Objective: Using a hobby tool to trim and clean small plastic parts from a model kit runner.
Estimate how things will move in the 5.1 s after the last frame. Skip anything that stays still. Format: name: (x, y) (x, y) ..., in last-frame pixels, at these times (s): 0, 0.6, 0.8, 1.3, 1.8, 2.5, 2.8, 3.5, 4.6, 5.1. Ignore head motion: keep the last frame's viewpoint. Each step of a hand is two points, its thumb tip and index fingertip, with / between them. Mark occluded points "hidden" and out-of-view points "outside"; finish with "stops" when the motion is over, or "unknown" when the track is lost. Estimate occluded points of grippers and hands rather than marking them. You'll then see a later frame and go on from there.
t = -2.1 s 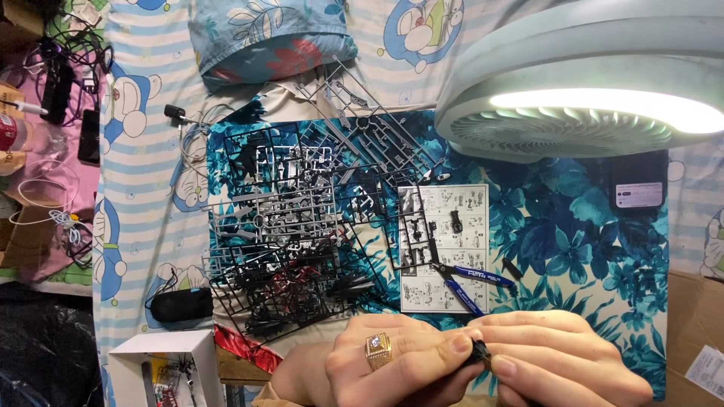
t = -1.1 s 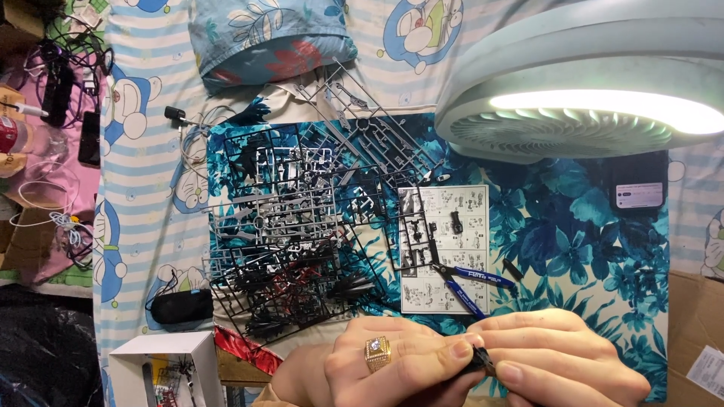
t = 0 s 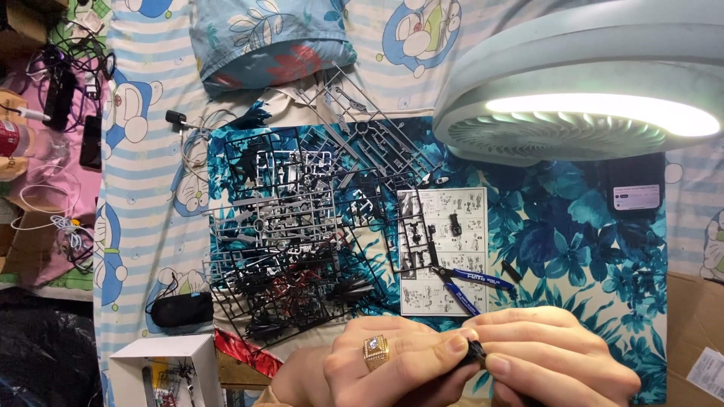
small black plastic model part: (474, 352) (474, 352) (474, 352) (475, 351) (474, 352) (459, 362) (462, 363) (460, 364) (474, 351) (469, 332)
hobby knife with dark handle: (527, 400) (531, 401) (530, 401) (530, 401) (533, 403) (589, 386) (592, 389) (587, 391) (573, 393) (573, 382)
left hand: (469, 371)/(459, 346) (470, 372)/(454, 349) (471, 372)/(455, 350) (469, 370)/(458, 349) (469, 371)/(460, 353) (469, 373)/(457, 345) (469, 376)/(459, 345) (464, 379)/(453, 352) (462, 373)/(451, 354) (458, 348)/(452, 326)
right hand: (488, 383)/(486, 356) (485, 380)/(489, 356) (485, 380)/(488, 355) (486, 382)/(489, 358) (489, 392)/(486, 361) (554, 388)/(536, 345) (581, 397)/(556, 346) (536, 384)/(539, 351) (522, 389)/(509, 357) (517, 366)/(508, 340)

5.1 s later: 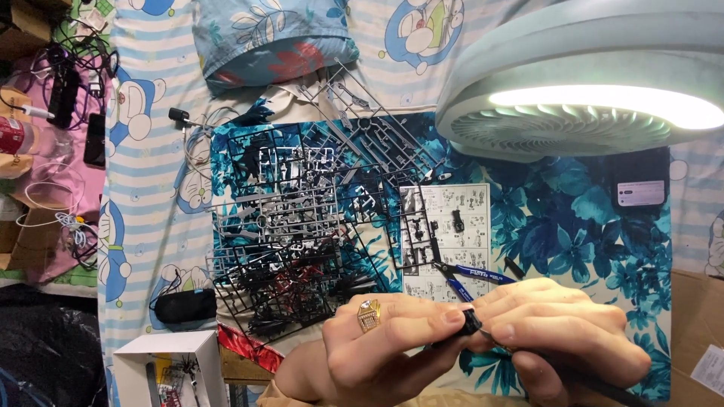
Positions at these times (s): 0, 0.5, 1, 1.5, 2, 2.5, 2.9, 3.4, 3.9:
hobby knife with dark handle: (572, 373) (569, 377) (566, 377) (565, 377) (560, 375) (558, 376) (558, 376) (554, 382) (567, 387)
left hand: (458, 340)/(451, 317) (457, 340)/(452, 321) (464, 345)/(451, 330) (466, 347)/(454, 327) (465, 347)/(454, 329) (464, 347)/(453, 327) (462, 348)/(455, 328) (465, 348)/(454, 329) (469, 355)/(457, 326)
right hand: (517, 357)/(507, 332) (511, 362)/(509, 335) (506, 363)/(505, 333) (507, 364)/(506, 333) (506, 367)/(502, 336) (503, 368)/(499, 337) (503, 369)/(499, 338) (496, 373)/(491, 346) (566, 401)/(548, 352)

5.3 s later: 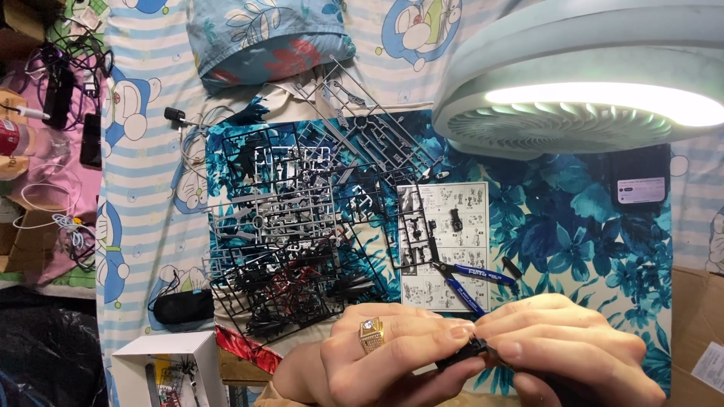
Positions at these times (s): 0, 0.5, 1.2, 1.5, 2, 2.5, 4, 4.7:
right hand: (509, 377)/(506, 343) (503, 374)/(503, 344) (497, 365)/(498, 342) (498, 367)/(498, 342) (494, 366)/(496, 344) (496, 368)/(495, 344) stops

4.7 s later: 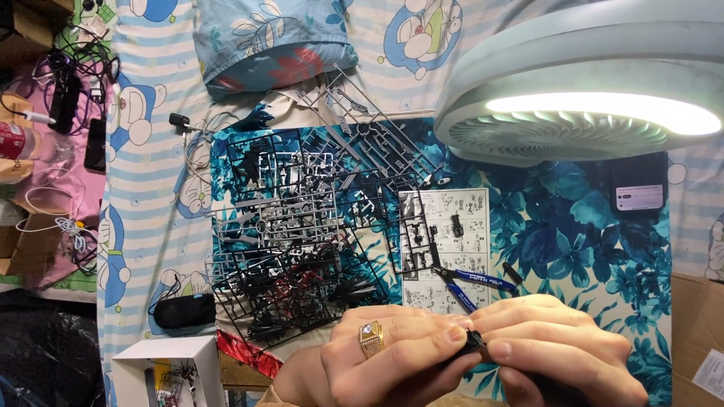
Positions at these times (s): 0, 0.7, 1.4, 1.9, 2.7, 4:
small black plastic model part: (469, 344) (469, 343) (470, 347) (465, 345) (455, 361) (460, 351)
hobby knife with dark handle: (550, 386) (547, 385) (570, 392) (592, 377) (571, 385) (556, 365)
left hand: (472, 362)/(456, 338) (473, 360)/(451, 341) (477, 365)/(449, 349) (475, 364)/(456, 336) (475, 386)/(450, 347) (470, 368)/(458, 344)
right hand: (498, 371)/(498, 348) (493, 366)/(495, 346) (549, 399)/(523, 355) (547, 345)/(572, 322) (523, 370)/(517, 342) (492, 358)/(477, 328)

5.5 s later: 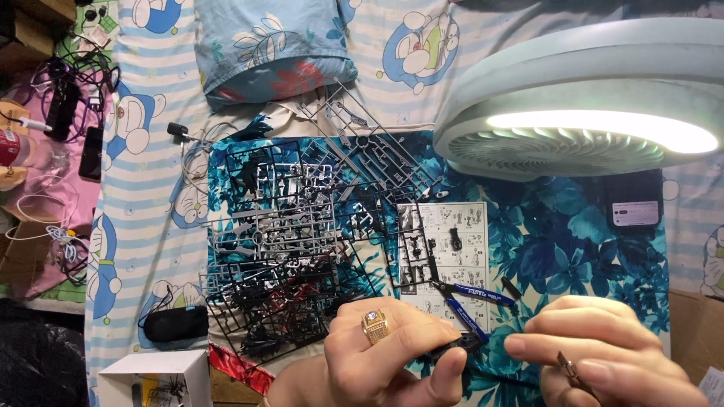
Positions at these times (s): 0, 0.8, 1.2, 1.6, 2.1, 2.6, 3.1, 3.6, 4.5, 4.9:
small black plastic model part: (452, 345) (474, 346) (473, 346) (474, 347) (473, 341) (474, 339) (474, 341) (474, 341) (476, 344) (477, 347)
right hand: (542, 378)/(588, 365) (550, 356)/(505, 342) (552, 363)/(502, 342) (549, 367)/(503, 346) (544, 350)/(502, 339) (547, 350)/(501, 341) (552, 354)/(503, 342) (549, 359)/(504, 345) (551, 365)/(503, 346) (566, 375)/(509, 348)

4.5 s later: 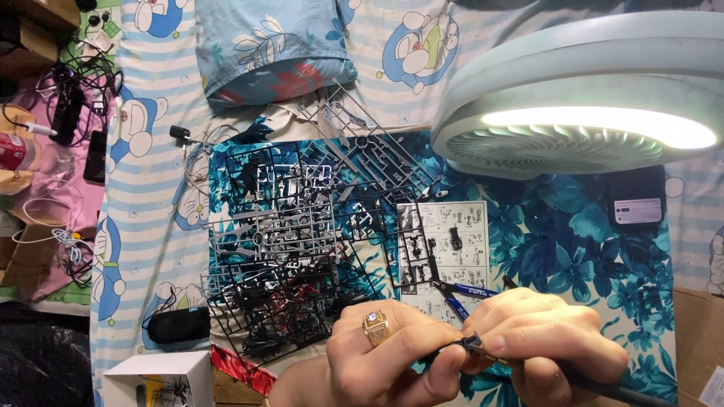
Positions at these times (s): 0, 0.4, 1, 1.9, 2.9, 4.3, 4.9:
small black plastic model part: (468, 344) (469, 347) (471, 347) (471, 345) (473, 346) (474, 355) (476, 357)
hobby knife with dark handle: (571, 380) (573, 386) (574, 388) (569, 386) (571, 385) (557, 365) (562, 363)
left hand: (461, 345)/(456, 342) (463, 350)/(458, 346) (464, 347)/(458, 343) (460, 345)/(459, 341) (465, 348)/(462, 343) (472, 353)/(465, 348) (464, 354)/(460, 358)
right hand: (543, 364)/(497, 346) (557, 374)/(502, 348) (552, 374)/(508, 348) (541, 366)/(507, 350) (539, 367)/(504, 349) (500, 343)/(495, 329) (501, 355)/(502, 332)

